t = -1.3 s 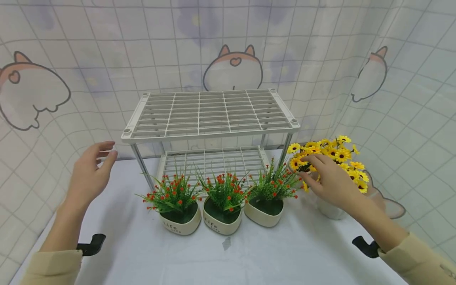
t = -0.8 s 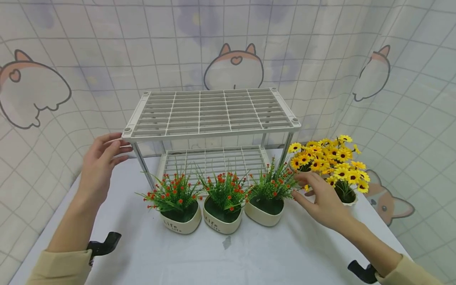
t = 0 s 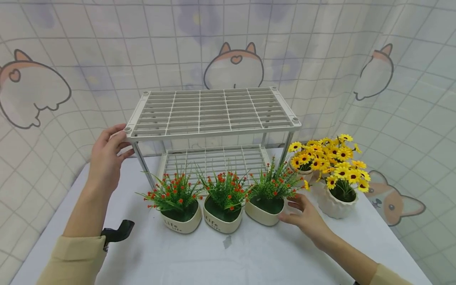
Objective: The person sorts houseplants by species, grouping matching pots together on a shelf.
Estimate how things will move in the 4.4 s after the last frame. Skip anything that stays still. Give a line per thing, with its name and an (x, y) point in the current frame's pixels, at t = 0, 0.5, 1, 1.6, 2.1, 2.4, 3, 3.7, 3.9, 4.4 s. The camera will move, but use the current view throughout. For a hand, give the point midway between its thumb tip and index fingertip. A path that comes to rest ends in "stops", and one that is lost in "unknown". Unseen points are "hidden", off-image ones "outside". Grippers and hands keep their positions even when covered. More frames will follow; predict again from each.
cream pot with orange flowers: (267, 199) (268, 199) (268, 200) (284, 192) (290, 181) (289, 175) (280, 151) (268, 100) (261, 95) (242, 92)
right hand: (282, 201) (270, 202) (269, 201) (284, 195) (289, 185) (288, 180) (278, 158) (268, 113) (263, 109) (249, 106)

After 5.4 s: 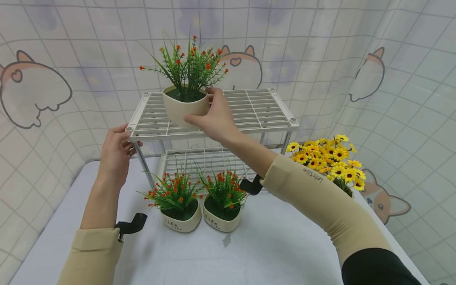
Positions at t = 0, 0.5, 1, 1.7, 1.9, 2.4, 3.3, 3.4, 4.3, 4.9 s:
cream pot with orange flowers: (187, 89) (170, 86) stops
right hand: (197, 105) (181, 101) (181, 105) (195, 133) (205, 146) (232, 174) (255, 196) (251, 199) (227, 204) (225, 204)

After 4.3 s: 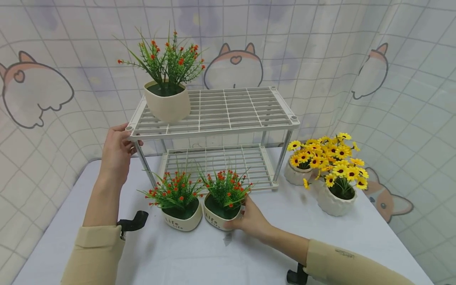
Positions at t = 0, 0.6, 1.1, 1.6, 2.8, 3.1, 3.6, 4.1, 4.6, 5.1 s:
cream pot with orange flowers: (223, 203) (223, 201) (229, 201) (241, 189) (252, 139) (248, 118) (242, 94) (228, 94) (219, 89) (216, 83)
right hand: (228, 204) (226, 203) (234, 202) (245, 191) (256, 147) (253, 128) (245, 107) (235, 105) (225, 100) (223, 95)

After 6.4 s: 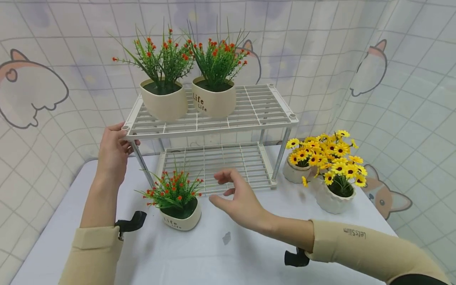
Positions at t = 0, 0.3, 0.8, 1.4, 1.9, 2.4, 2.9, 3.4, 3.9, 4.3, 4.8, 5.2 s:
cream pot with orange flowers: (178, 203) (178, 203) (178, 203) (178, 204) (178, 203) (181, 205) (196, 202) (213, 201) (237, 185) (254, 171) (268, 153) (278, 126)
right hand: (213, 184) (212, 197) (205, 205) (191, 208) (185, 205) (188, 206) (203, 205) (220, 204) (243, 190) (260, 177) (271, 162) (280, 137)

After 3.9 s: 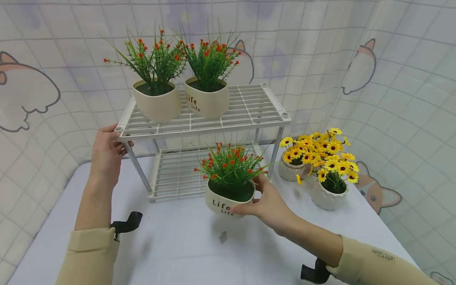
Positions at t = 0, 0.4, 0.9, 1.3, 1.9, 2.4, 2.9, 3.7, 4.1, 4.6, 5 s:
cream pot with orange flowers: (231, 184) (247, 170) (261, 151) (270, 125) (274, 87) (260, 80) (256, 78) stops
right hand: (238, 189) (253, 175) (264, 160) (272, 136) (275, 97) (265, 89) (265, 94) (288, 118) (297, 143) (302, 171) (309, 183)

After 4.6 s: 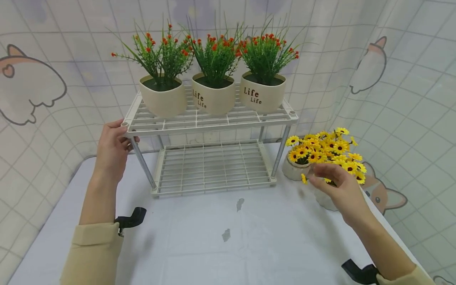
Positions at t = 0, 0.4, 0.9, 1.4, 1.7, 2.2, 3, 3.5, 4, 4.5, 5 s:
white pot with yellow daisies: (338, 182) (338, 182) (338, 182) (338, 182) (339, 182) (335, 182) (330, 182) (302, 179) (271, 175) (248, 174) (236, 169)
right hand: (308, 171) (315, 184) (328, 193) (340, 192) (337, 187) unknown

